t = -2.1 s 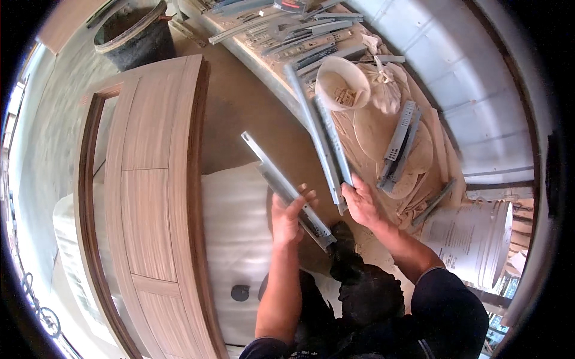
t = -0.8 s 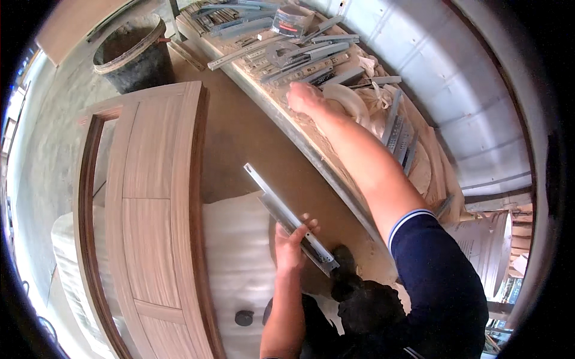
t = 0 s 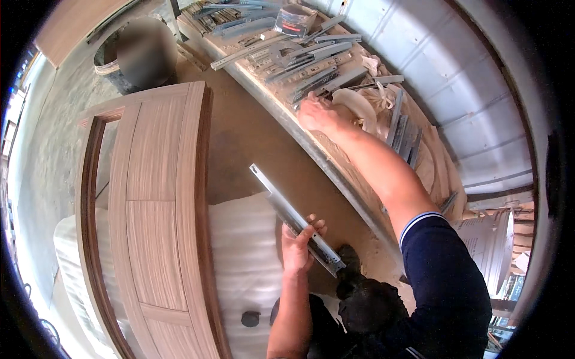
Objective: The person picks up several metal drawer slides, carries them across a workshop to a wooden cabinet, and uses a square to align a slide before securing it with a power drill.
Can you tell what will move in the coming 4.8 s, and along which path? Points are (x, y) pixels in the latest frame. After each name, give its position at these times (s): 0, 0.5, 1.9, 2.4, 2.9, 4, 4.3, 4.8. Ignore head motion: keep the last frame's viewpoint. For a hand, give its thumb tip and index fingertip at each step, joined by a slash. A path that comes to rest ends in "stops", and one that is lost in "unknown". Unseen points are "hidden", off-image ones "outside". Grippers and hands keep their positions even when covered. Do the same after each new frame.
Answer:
metal drawer slide: (296, 220) (296, 219) (299, 221) (298, 222) (302, 220) (282, 220) (285, 219) (295, 227)
metal drawer slide: hidden hidden (350, 72) (405, 72) (384, 69) hidden hidden hidden
metal drawer slide: (383, 81) (383, 81) (383, 81) (383, 81) (376, 82) (366, 83) (377, 69) (382, 72)
right hand: (304, 115)/(304, 112) (304, 100)/(303, 98) (379, 106)/(377, 96) (418, 106)/(417, 95) (386, 79)/(387, 71) (370, 69)/(371, 73) (389, 56)/(382, 55) (397, 54)/(383, 52)

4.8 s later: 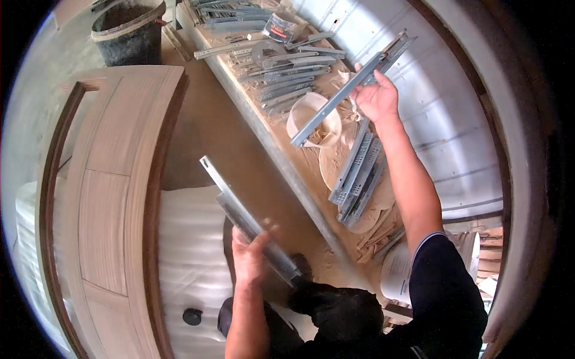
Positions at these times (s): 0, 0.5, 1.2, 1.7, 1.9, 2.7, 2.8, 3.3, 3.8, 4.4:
metal drawer slide: (246, 223) (242, 245) (236, 236) (271, 244) (269, 244) (258, 240) (257, 239) (244, 244) (239, 245) (241, 239)
metal drawer slide: (358, 83) (311, 140) (258, 171) (296, 267) (290, 252) (279, 242) (278, 243) (270, 250) (255, 235) (256, 236)
left hand: (269, 233)/(256, 219) (254, 249)/(246, 237) (252, 243)/(242, 225) (285, 271)/(285, 250) (285, 265)/(284, 243) (273, 252)/(269, 236) (272, 251)/(269, 235) (254, 244)/(253, 232) (251, 244)/(253, 232) (254, 240)/(251, 227)
right hand: (376, 69)/(363, 65) (301, 154)/(285, 156) (296, 207)/(291, 194) (322, 210)/(306, 205) (293, 197)/(279, 181) (269, 218)/(264, 212) (268, 217)/(265, 211) (272, 255)/(268, 258) (282, 255)/(279, 248) (285, 246)/(275, 232)

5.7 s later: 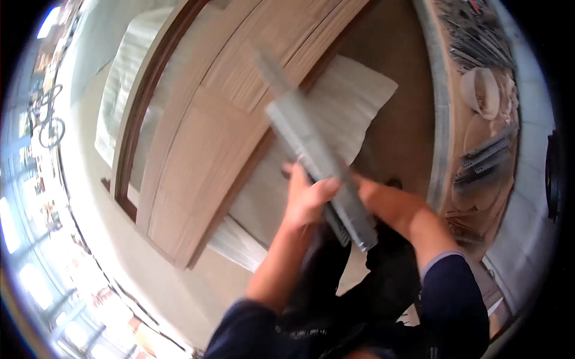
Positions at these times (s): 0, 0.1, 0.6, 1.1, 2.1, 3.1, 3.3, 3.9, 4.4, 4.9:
metal drawer slide: (310, 154) (288, 173) outside hidden hidden hidden hidden hidden hidden hidden
black tape measure: hidden hidden (329, 255) hidden outside hidden hidden outside outside outside
left hand: (334, 183)/(335, 158) (296, 198)/(300, 166) unknown
right hand: (308, 171)/(307, 159) (286, 176)/(284, 164) (318, 272)/(320, 263) unknown

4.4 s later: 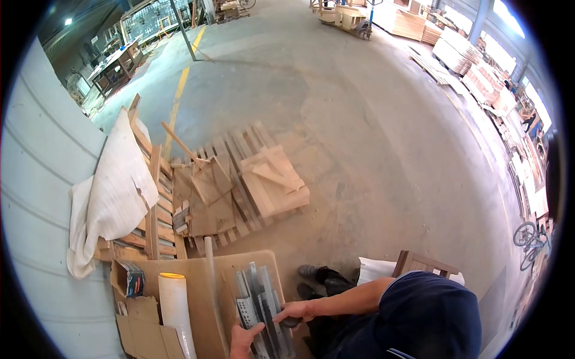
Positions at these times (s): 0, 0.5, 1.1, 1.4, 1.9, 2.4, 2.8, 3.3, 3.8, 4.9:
black tape measure: (291, 321) (303, 308) (360, 156) (377, 100) (399, 64) (408, 42) (408, 36) (409, 30) (408, 24) (394, 10)
bundle of metal drawer slides: (262, 310) (269, 292) (338, 140) (360, 96) (391, 62) (401, 42) (400, 32) (402, 25) (402, 19) (389, 7)
left hand: (264, 325)/(252, 313) (269, 309)/(255, 300) (332, 143)/(329, 149) (351, 98)/(353, 108) (386, 66)/(389, 71) (397, 46)/(399, 52) (398, 33)/(402, 38) (400, 24)/(401, 28) (401, 17)/(402, 21) (388, 5)/(389, 8)
right hand: (273, 320)/(272, 319) (286, 307)/(278, 313) (347, 141)/(336, 151) (369, 84)/(362, 95) (393, 53)/(396, 64) (402, 35)/(405, 42) (404, 30)/(404, 34) (405, 25)/(403, 28) (405, 20)/(404, 23) (392, 8)/(391, 9)

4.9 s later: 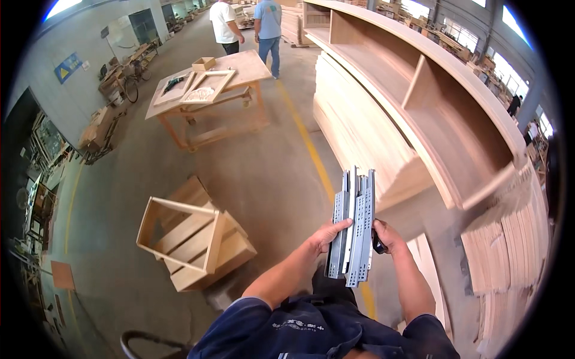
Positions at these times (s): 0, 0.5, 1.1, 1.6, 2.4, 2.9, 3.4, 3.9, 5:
black tape measure: (379, 244) (329, 127) (283, 81) (255, 67) (254, 65) hidden hidden hidden hidden
bundle of metal drawer slides: (352, 226) (305, 117) (267, 76) (241, 66) (237, 63) stops
left hand: (352, 219)/(356, 222) (301, 107)/(304, 113) (264, 70)/(266, 74) (239, 61)/(238, 66) (241, 67)/(241, 69) (232, 57)/(226, 54) (183, 87)/(192, 87) (161, 75)/(163, 75) (85, 88)/(86, 85)
right hand: (371, 219)/(362, 223) (318, 113)/(312, 119) (275, 72)/(271, 82) (245, 63)/(246, 69) (251, 63)/(252, 65) (231, 60)/(228, 63) (189, 71)/(183, 69) (188, 92)/(189, 89) (129, 118)/(130, 116)

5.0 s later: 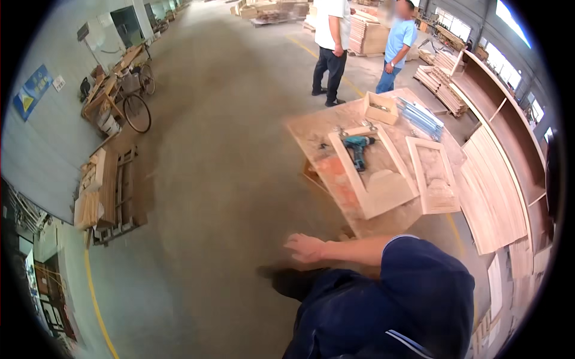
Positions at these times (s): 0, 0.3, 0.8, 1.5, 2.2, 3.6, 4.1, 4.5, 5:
right hand: (294, 256)/(285, 246) (215, 256)/(208, 251) (135, 260)/(138, 254) (87, 276)/(90, 274) (70, 265)/(72, 265) (34, 240)/(35, 241) (29, 263)/(29, 264) (33, 282)/(34, 285) (33, 279)/(33, 279)

